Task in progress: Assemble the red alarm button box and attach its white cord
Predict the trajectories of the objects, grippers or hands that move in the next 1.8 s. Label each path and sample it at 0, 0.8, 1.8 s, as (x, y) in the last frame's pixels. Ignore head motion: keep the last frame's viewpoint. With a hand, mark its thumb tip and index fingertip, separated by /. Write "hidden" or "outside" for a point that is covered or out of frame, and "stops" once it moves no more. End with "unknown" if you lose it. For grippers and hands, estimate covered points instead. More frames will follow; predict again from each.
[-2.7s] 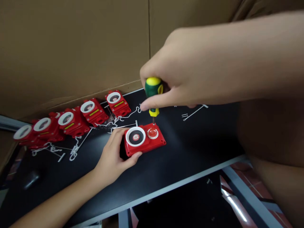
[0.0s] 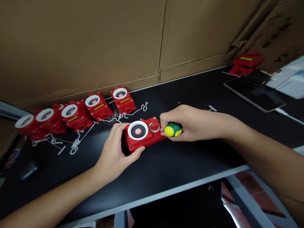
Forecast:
green and yellow screwdriver: (175, 130) hidden (181, 93)

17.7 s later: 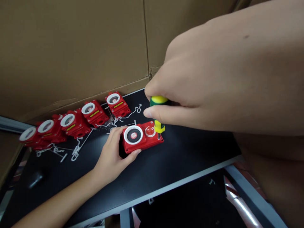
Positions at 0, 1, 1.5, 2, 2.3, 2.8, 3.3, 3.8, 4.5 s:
red alarm button box: (142, 137) (142, 139) (132, 132) (139, 141) (141, 143) (138, 143) (140, 144) (141, 144) (138, 140)
green and yellow screwdriver: hidden (151, 113) (176, 116) (162, 115) (183, 99) (179, 103) (162, 120) (159, 120) (143, 92)
left hand: (137, 146)/(131, 131) (136, 150)/(132, 131) (132, 149)/(118, 126) (131, 161)/(136, 156) (138, 152)/(134, 132) (138, 152)/(132, 131) (138, 154)/(135, 134) (139, 155)/(136, 136) (137, 150)/(130, 134)

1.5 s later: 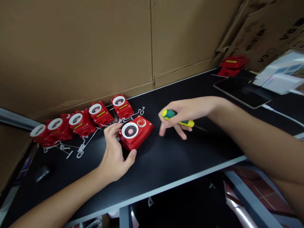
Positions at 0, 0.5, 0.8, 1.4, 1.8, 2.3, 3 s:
red alarm button box: (136, 132) (142, 141) (144, 143) (141, 143) (143, 143) (144, 144) (141, 140)
green and yellow screwdriver: (178, 119) (165, 117) (184, 104) (181, 107) (165, 121) (162, 122) (151, 96)
left hand: (135, 148)/(123, 126) (134, 159)/(140, 153) (141, 152)/(138, 132) (141, 152)/(135, 132) (141, 153)/(139, 134) (141, 154)/(139, 136) (139, 149)/(134, 134)
right hand: (164, 129)/(164, 126) (153, 129)/(153, 129) (177, 114)/(180, 112) (180, 113)/(186, 112) (154, 131)/(156, 130) (153, 138)/(155, 131) (130, 65)/(148, 91)

